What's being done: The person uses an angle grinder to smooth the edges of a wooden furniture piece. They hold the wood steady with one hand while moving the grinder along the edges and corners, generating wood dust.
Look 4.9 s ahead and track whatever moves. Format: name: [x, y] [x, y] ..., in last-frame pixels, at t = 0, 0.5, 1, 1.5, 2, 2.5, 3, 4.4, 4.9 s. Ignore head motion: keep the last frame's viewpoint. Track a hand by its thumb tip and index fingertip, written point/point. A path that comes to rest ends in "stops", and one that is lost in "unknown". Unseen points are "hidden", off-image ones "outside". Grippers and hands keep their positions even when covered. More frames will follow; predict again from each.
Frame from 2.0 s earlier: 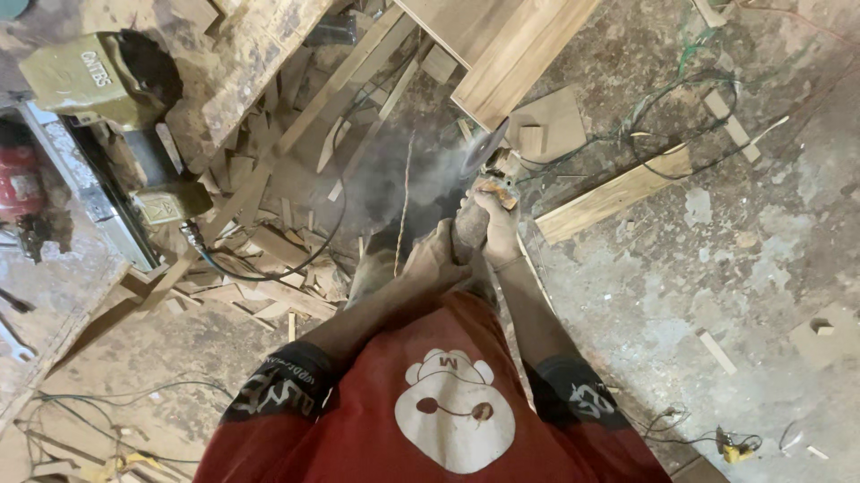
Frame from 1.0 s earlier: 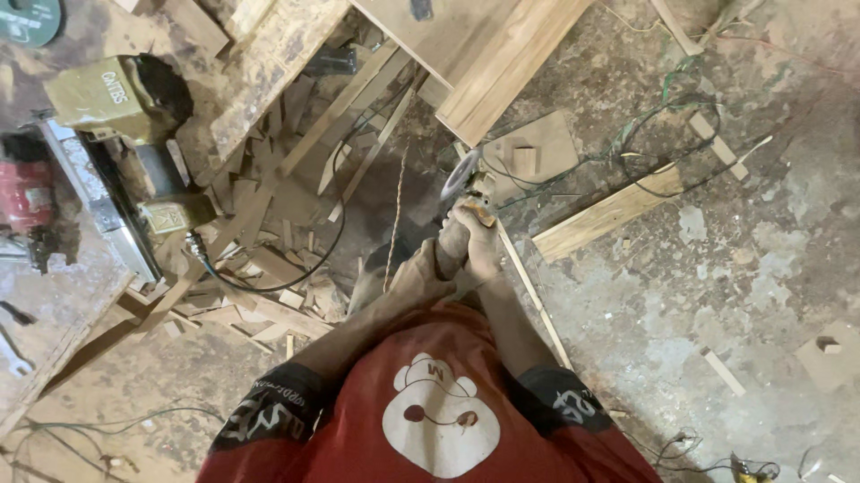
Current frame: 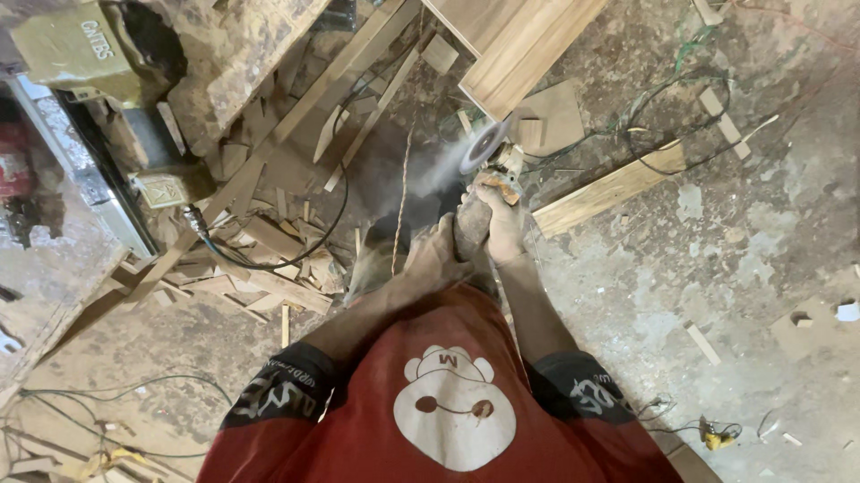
orange angle grinder with sanding disc: [484, 196] [483, 177] [482, 178] [470, 192] [481, 194] [495, 174] [473, 190] [481, 197] [490, 193]
left hand: [473, 265]/[452, 210] [470, 249]/[449, 196] [469, 251]/[448, 199] [455, 262]/[435, 210] [473, 268]/[445, 213] [477, 245]/[460, 202] [459, 262]/[438, 209] [469, 273]/[442, 214] [473, 270]/[448, 209]
right hand: [481, 188]/[482, 179] [482, 169]/[482, 162] [473, 171]/[475, 165] [464, 185]/[464, 178] [476, 187]/[473, 183] [489, 173]/[487, 169] [475, 173]/[475, 168] [476, 193]/[474, 186] [489, 184]/[488, 176]

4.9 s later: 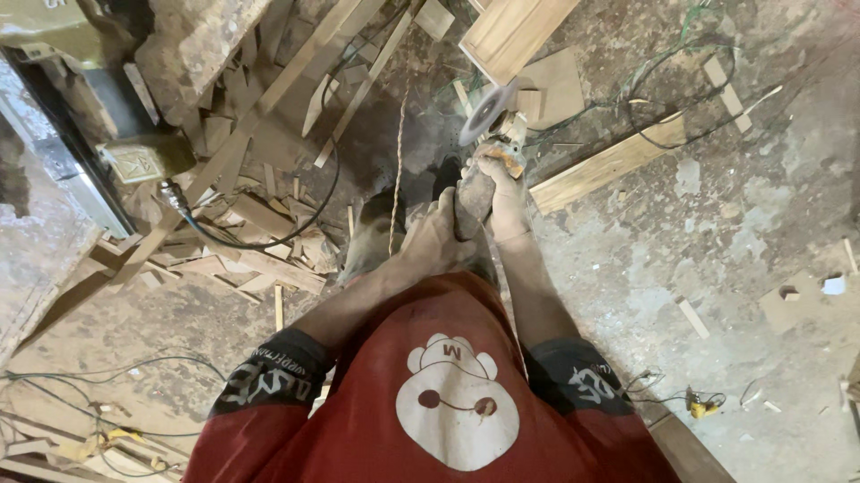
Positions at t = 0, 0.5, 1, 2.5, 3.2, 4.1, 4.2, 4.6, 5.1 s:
orange angle grinder with sanding disc: [488, 168] [509, 139] [462, 180] [448, 178] [512, 102] [473, 162] [485, 154] [563, 40] outside
left hand: [470, 248]/[444, 185] [493, 217]/[471, 154] [454, 255]/[430, 197] [442, 253]/[412, 198] [495, 177]/[475, 114] [464, 224]/[434, 167] [468, 218]/[444, 156] [529, 109]/[523, 46] [570, 81]/[558, 2]
right hand: [487, 158]/[485, 150] [499, 143]/[497, 137] [469, 163]/[470, 156] [450, 163]/[457, 152] [505, 102]/[510, 92] [469, 149]/[470, 145] [485, 134]/[488, 128] [561, 23]/[558, 21] outside

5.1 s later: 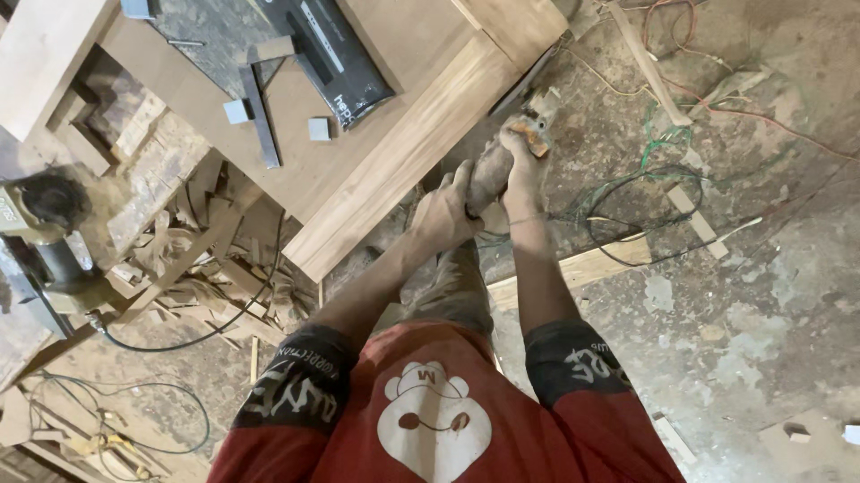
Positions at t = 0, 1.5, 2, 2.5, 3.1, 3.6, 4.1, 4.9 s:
orange angle grinder with sanding disc: [508, 150] [417, 234] [382, 262] [391, 279] [494, 285] [522, 290] [557, 259] [601, 250]
left hand: [478, 222]/[468, 158] [395, 289]/[387, 238] [364, 322]/[349, 270] [376, 339]/[357, 285] [381, 220]/[360, 168] [377, 195]/[370, 136] [374, 202]/[340, 149] [404, 167]/[374, 158]
right hand: [509, 131]/[516, 124] [405, 222]/[413, 213] [383, 238]/[409, 224] [389, 263]/[401, 253] [507, 274]/[502, 262] [541, 278]/[538, 267] [576, 247]/[571, 235] [622, 244]/[617, 231]

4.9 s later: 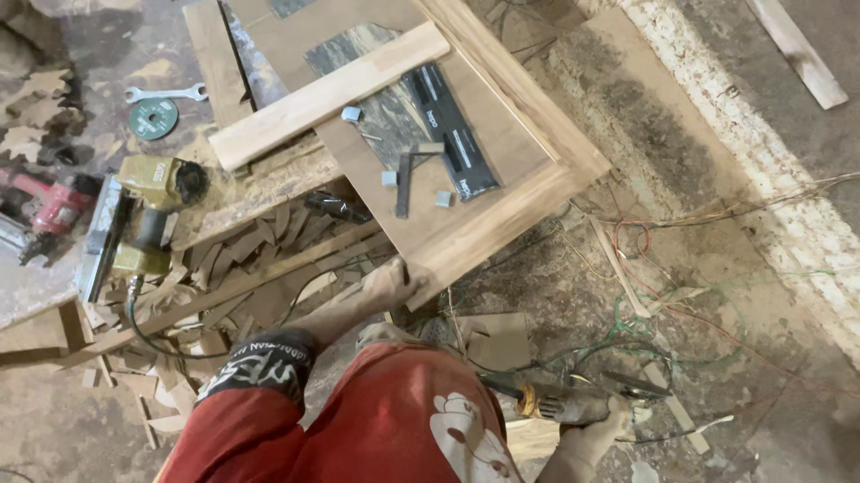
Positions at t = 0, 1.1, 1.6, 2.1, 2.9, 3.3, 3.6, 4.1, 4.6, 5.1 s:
orange angle grinder with sanding disc: [591, 404] [395, 422] [367, 320] [385, 315] [376, 310] [369, 295] [350, 270] [381, 311] [358, 281] [358, 288]
left hand: [425, 277]/[399, 267] [341, 337]/[365, 325] [307, 298]/[355, 287] [332, 292]/[377, 282] [320, 290]/[369, 279] [310, 276]/[358, 264] [290, 254]/[335, 243] [328, 289]/[375, 280] [301, 267]/[348, 252] [304, 277]/[353, 258]
right hand: [612, 399]/[606, 386] [425, 439]/[431, 435] [380, 327]/[388, 332] [390, 306]/[398, 312] [381, 298]/[389, 307] [372, 287]/[381, 306] [366, 277]/[375, 299] [383, 295]/[391, 304] [375, 287]/[384, 307] [370, 283]/[380, 296]

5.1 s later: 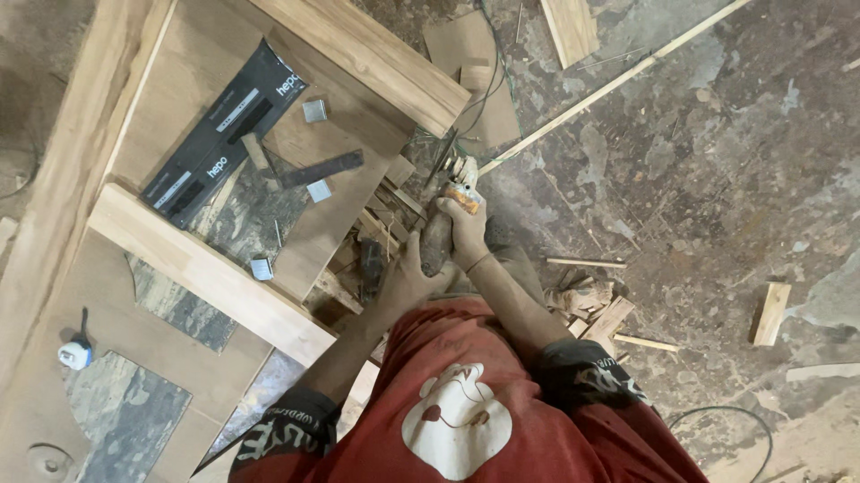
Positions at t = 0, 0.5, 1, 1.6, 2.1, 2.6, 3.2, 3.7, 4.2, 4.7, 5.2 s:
orange angle grinder with sanding disc: [447, 213] [458, 183] [437, 220] [478, 181] [456, 212] [485, 178] [496, 194] [513, 205] [508, 180] [489, 190] [462, 198]
left hand: [450, 271]/[417, 228] [449, 248]/[425, 198] [436, 281]/[408, 237] [463, 243]/[440, 195] [458, 273]/[428, 226] [477, 248]/[451, 200] [490, 262]/[463, 212] [509, 275]/[477, 226] [499, 255]/[473, 201] [479, 261]/[455, 207] [457, 270]/[432, 225]
right hand: [439, 202]/[450, 188] [443, 187]/[450, 177] [439, 201]/[458, 188] [463, 183]/[466, 174] [463, 188]/[474, 174] [479, 176]/[479, 166] [492, 192]/[489, 180] [505, 194]/[503, 183] [505, 174]/[501, 163] [484, 181]/[483, 172] [457, 194]/[468, 180]

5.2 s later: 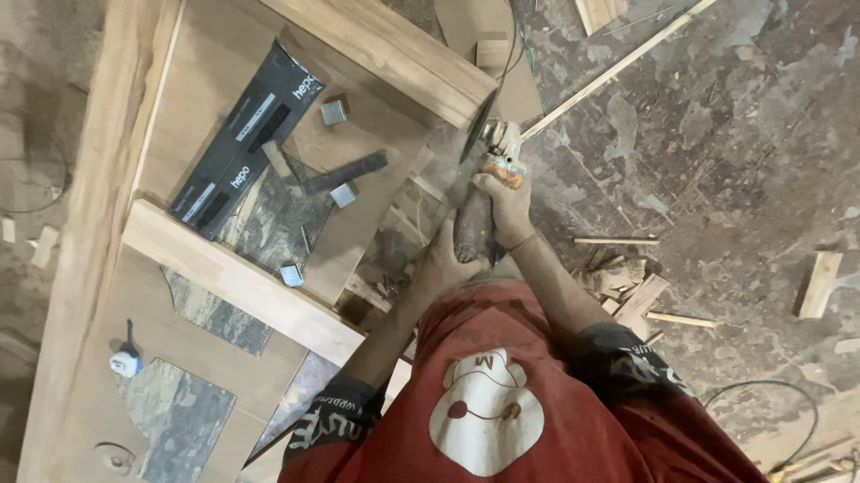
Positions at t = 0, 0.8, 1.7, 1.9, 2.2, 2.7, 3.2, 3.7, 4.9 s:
orange angle grinder with sanding disc: [486, 185] [481, 167] [477, 175] [466, 194] [458, 229] [469, 199] [474, 228] [607, 124] [685, 83]
left hand: [484, 259]/[456, 214] [475, 244]/[446, 193] [476, 249]/[440, 200] [471, 266]/[435, 220] [466, 296]/[426, 244] [474, 269]/[432, 225] [481, 302]/[442, 255] [599, 207]/[567, 151] [680, 203]/[684, 149]
right hand: [480, 181]/[491, 166] [471, 176]/[484, 160] [465, 182]/[477, 168] [462, 188]/[478, 172] [457, 200]/[472, 184] [458, 203]/[474, 186] [474, 209]/[481, 198] [600, 112]/[593, 103] [675, 119]/[645, 77]

